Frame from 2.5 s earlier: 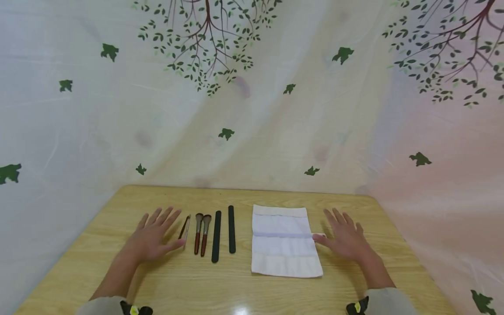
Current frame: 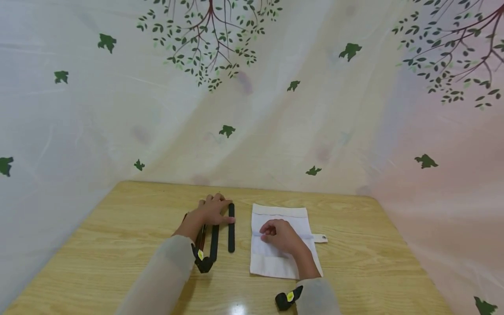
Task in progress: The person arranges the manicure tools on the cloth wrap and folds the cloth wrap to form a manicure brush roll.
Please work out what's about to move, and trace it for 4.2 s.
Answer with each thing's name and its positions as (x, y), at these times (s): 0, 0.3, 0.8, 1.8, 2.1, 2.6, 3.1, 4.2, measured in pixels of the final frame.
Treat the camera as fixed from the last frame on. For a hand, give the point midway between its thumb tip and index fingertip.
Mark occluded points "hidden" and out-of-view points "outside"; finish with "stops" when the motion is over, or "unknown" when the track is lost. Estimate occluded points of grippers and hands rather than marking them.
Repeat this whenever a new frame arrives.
black nail file: (232, 228) (232, 228) (231, 229) (230, 225) (228, 221) (239, 211) (251, 202) (254, 213)
left hand: (235, 209) (236, 210) (235, 212) (235, 205) (236, 200) (239, 189) (247, 182) (253, 193)

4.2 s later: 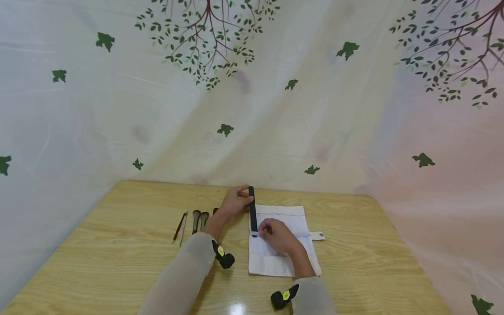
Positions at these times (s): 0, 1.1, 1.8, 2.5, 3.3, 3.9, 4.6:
black nail file: (253, 212) (254, 219) (254, 227) (254, 230) stops
left hand: (252, 192) (256, 200) (256, 202) (256, 204) (257, 207) stops

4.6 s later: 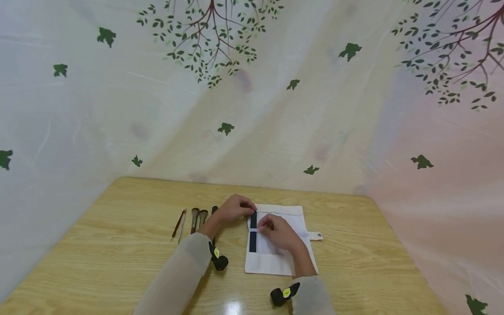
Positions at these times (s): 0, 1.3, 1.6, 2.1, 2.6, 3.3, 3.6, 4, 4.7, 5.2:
black nail file: (215, 209) (215, 209) (215, 209) (215, 209) (212, 232) (213, 232) (213, 231) (218, 222) (227, 209) (249, 197)
left hand: (255, 210) (255, 209) (248, 203) (229, 199) (222, 212) (220, 214) (219, 212) (225, 199) (238, 187) (250, 176)
right hand: (260, 227) (271, 234) stops

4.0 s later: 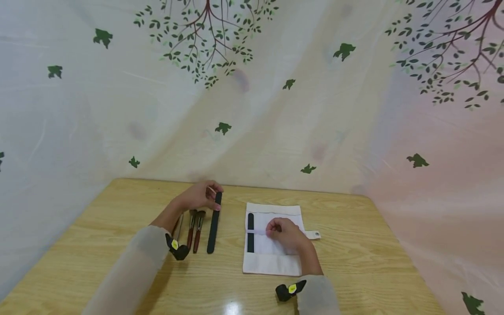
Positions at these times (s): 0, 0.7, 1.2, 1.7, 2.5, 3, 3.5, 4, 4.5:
black nail file: (215, 222) (223, 210) (243, 197) (254, 197) (258, 203) (261, 208) (263, 212) (263, 219) (262, 222)
left hand: (223, 199) (235, 187) (247, 176) (253, 176) (254, 183) (259, 187) (263, 193) (264, 199) (263, 200)

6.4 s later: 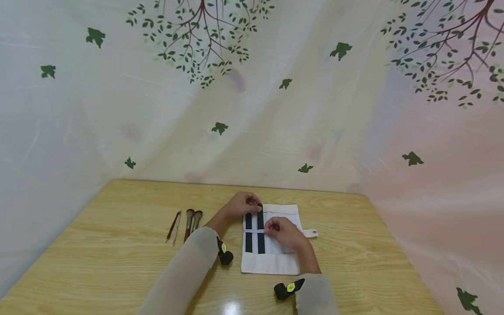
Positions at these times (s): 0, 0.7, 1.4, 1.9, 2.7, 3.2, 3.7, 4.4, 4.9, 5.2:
brush with red-brown handle: (196, 222) (196, 222) (196, 222) (196, 222) (196, 222) (196, 222) (196, 222) (196, 222) (195, 231) (196, 233)
left hand: (261, 207) (262, 211) (262, 213) (263, 215) (263, 216) (264, 212) (255, 201) (210, 205) (200, 222) (203, 225)
right hand: (266, 231) (266, 231) (267, 231) (274, 224) (276, 234) stops

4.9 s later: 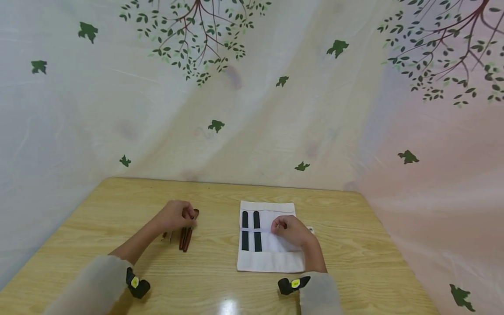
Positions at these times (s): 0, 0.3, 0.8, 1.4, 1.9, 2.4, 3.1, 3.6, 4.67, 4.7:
brush with red-brown handle: (191, 230) (192, 232) (197, 233) (212, 235) (232, 218) (254, 205) (267, 211) (268, 217) (269, 227) (269, 227)
left hand: (196, 221) (199, 224) (207, 226) (222, 231) (240, 212) (255, 196) (267, 202) (269, 202) (270, 210) (270, 210)

